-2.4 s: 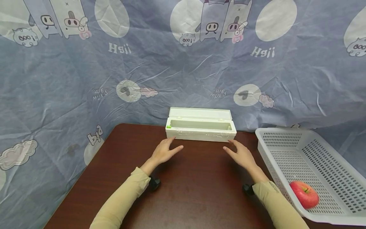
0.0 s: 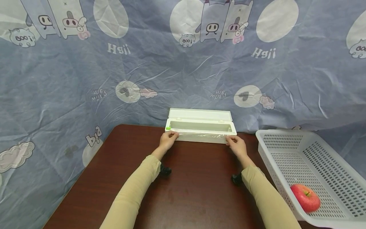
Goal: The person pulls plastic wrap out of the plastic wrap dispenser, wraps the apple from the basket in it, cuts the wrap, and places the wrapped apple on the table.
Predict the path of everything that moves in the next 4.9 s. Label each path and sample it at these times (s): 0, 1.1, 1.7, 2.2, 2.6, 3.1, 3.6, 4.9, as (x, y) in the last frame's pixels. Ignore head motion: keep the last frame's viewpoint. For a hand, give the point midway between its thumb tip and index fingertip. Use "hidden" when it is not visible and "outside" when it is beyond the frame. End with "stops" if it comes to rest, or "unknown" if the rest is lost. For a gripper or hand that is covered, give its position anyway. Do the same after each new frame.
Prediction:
clear plastic wrap sheet: (201, 134) (202, 135) (201, 136) (202, 138) (202, 140) (202, 142) (202, 143) (203, 147)
left hand: (182, 134) (182, 136) (181, 139) (180, 142) (180, 144) (179, 146) (178, 149) (177, 158)
right hand: (231, 138) (233, 138) (234, 140) (235, 143) (235, 146) (236, 149) (236, 151) (240, 158)

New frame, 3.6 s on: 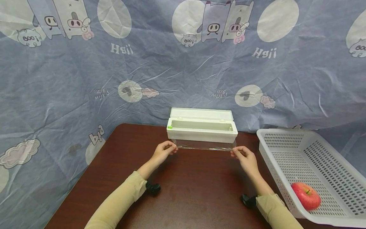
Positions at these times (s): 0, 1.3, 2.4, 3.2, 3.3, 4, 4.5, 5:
clear plastic wrap sheet: (204, 142) (204, 146) (204, 149) (204, 151) (204, 152) (204, 154) (204, 155) (203, 157)
left hand: (180, 147) (179, 156) (177, 163) (176, 167) (176, 167) (174, 173) (173, 176) (172, 179)
right hand: (237, 149) (241, 156) (245, 163) (246, 169) (246, 169) (247, 175) (247, 179) (249, 182)

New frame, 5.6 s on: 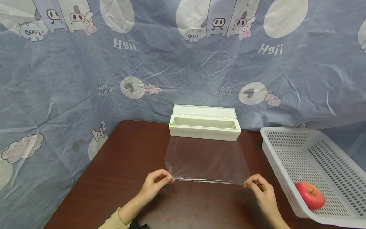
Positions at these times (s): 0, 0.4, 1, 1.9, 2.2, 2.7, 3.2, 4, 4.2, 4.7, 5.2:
right hand: (252, 182) (251, 182) (247, 182) (242, 184) (242, 185) (240, 186) (240, 188) (241, 186) (241, 186) (246, 181) (249, 177)

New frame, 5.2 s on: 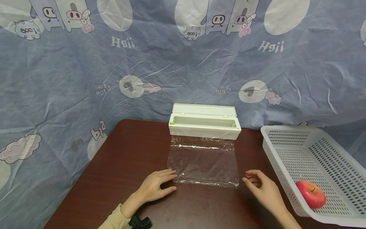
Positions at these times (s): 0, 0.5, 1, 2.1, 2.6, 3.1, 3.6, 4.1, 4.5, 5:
right hand: (249, 176) (261, 173) (275, 170) (303, 168) (308, 170) (311, 172) (310, 170) (306, 172) (305, 176) (305, 182)

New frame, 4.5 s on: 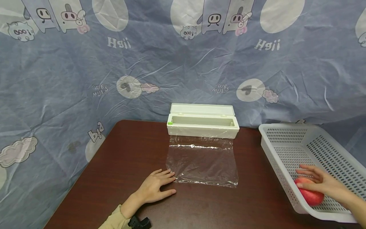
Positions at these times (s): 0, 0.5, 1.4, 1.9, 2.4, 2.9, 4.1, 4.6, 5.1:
red apple: (309, 191) (309, 191) (310, 183) (314, 180) (313, 175) (306, 171) (284, 163) (274, 162) (264, 161)
right hand: (303, 173) (304, 179) (307, 172) (311, 168) (312, 165) (306, 161) (285, 155) (276, 154) (266, 153)

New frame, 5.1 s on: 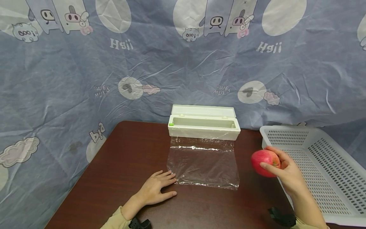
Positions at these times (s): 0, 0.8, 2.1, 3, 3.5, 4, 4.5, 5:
red apple: (266, 163) (249, 158) (228, 156) (216, 157) (213, 158) (210, 159) (208, 160) (207, 160)
right hand: (268, 155) (252, 150) (230, 149) (217, 150) (213, 152) (210, 153) (208, 153) (206, 154)

